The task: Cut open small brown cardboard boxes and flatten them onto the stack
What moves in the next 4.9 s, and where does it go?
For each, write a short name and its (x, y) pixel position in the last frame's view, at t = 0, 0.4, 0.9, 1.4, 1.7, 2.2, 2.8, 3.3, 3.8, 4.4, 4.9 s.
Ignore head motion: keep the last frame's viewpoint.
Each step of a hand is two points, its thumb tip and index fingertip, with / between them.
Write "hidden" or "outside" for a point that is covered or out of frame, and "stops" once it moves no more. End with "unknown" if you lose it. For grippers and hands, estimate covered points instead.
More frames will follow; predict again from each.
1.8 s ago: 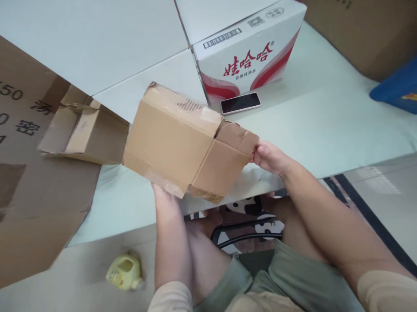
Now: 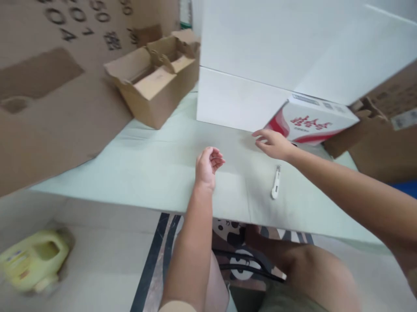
small brown cardboard box: (151, 87) (151, 87) (190, 138) (244, 165) (252, 169) (229, 166) (254, 170) (253, 158) (258, 158) stops
white utility knife: (276, 183) (276, 183) (276, 183) (276, 183) (276, 183) (276, 183) (276, 183) (288, 183) (375, 201) (328, 198) (368, 212)
left hand: (211, 147)/(214, 152) (172, 147)/(177, 151) (131, 157)/(135, 155) (214, 139)/(220, 144) (249, 148)/(236, 136) (218, 145)/(224, 139) (254, 162)/(247, 150) (266, 161)/(259, 153) (270, 159)/(263, 151) stops
right hand: (256, 143)/(250, 138) (149, 118)/(141, 112) (214, 153)/(220, 143) (290, 197)/(289, 192) (297, 183)/(305, 168) (299, 186)/(283, 174) (295, 190)/(286, 180) (289, 183)/(281, 175) (381, 201)/(350, 186) (314, 188)/(302, 181) (346, 196)/(326, 195)

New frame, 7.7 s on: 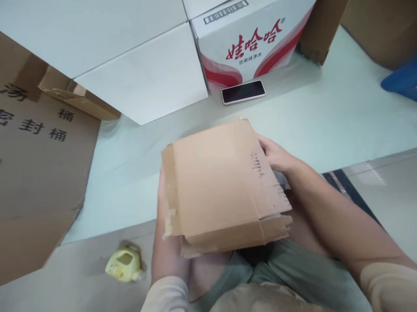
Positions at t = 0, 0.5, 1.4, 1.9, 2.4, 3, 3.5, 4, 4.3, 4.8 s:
small brown cardboard box: (225, 186) (230, 175) (239, 156) (243, 155) (244, 153) (240, 143) (181, 105) outside outside hidden

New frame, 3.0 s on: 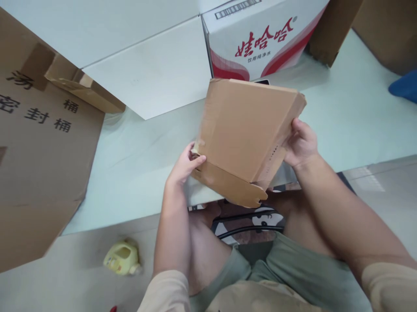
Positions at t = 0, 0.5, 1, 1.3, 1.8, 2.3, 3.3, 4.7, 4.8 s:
small brown cardboard box: (246, 140) (190, 99) outside outside hidden hidden hidden hidden hidden
small brown cardboard box: (83, 87) (83, 87) (83, 87) (83, 87) (83, 87) (83, 87) (200, 164) (209, 146) (219, 147)
left hand: (207, 157)/(203, 144) (183, 138)/(174, 133) (200, 154)/(205, 145) (204, 149)/(209, 144) (174, 145)/(186, 145) (124, 159)/(135, 161) (122, 149)/(133, 135) (185, 146)/(202, 148) (192, 148)/(197, 143)
right hand: (288, 117)/(271, 121) (269, 142)/(250, 133) outside outside (284, 103)/(283, 98) (107, 148)/(101, 146) (236, 194)/(219, 202) (239, 192)/(226, 171) (241, 180)/(231, 160)

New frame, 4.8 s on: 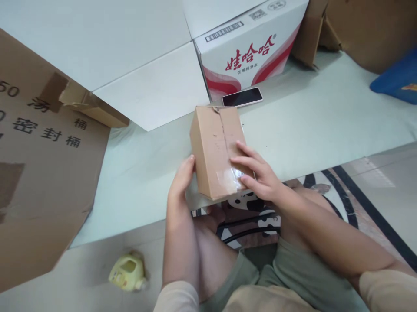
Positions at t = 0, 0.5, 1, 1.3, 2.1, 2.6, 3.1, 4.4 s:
small brown cardboard box: (218, 152) (210, 153) (214, 133) (222, 132) (239, 136) (241, 137) (242, 137) (243, 141)
white utility knife: (242, 142) (240, 140) (264, 144) (302, 161) (290, 167) (300, 171) (319, 167) (290, 143)
left hand: (192, 154)/(197, 149) (194, 156)/(198, 146) (195, 148)/(194, 135) (205, 147)/(204, 132) (228, 163)/(231, 143) (223, 161)/(230, 143) (220, 158)/(230, 142) (245, 177)/(236, 142)
right hand: (238, 180)/(227, 162) (236, 155)/(237, 149) (263, 168)/(259, 149) (279, 165)/(286, 154) (267, 156)/(269, 157) (273, 164)/(272, 165) (293, 161)/(289, 163) (277, 144)/(279, 132)

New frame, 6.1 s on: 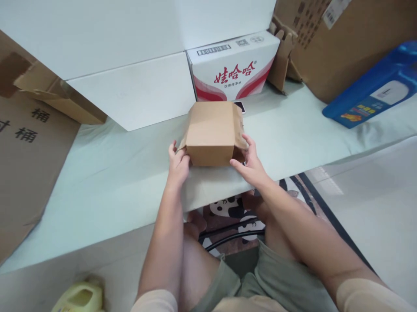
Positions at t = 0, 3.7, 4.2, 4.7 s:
small brown cardboard box: (212, 134) hidden (203, 152) hidden

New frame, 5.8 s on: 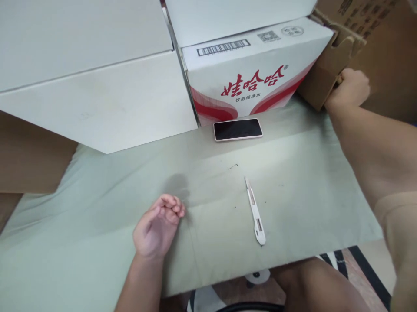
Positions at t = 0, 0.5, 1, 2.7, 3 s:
small brown cardboard box: (33, 156) (33, 156) (33, 156) (212, 187) (194, 220)
left hand: (160, 208)/(172, 207) (168, 208)/(179, 207) (136, 222)/(154, 215) (76, 244)/(89, 208) (124, 233)/(115, 198)

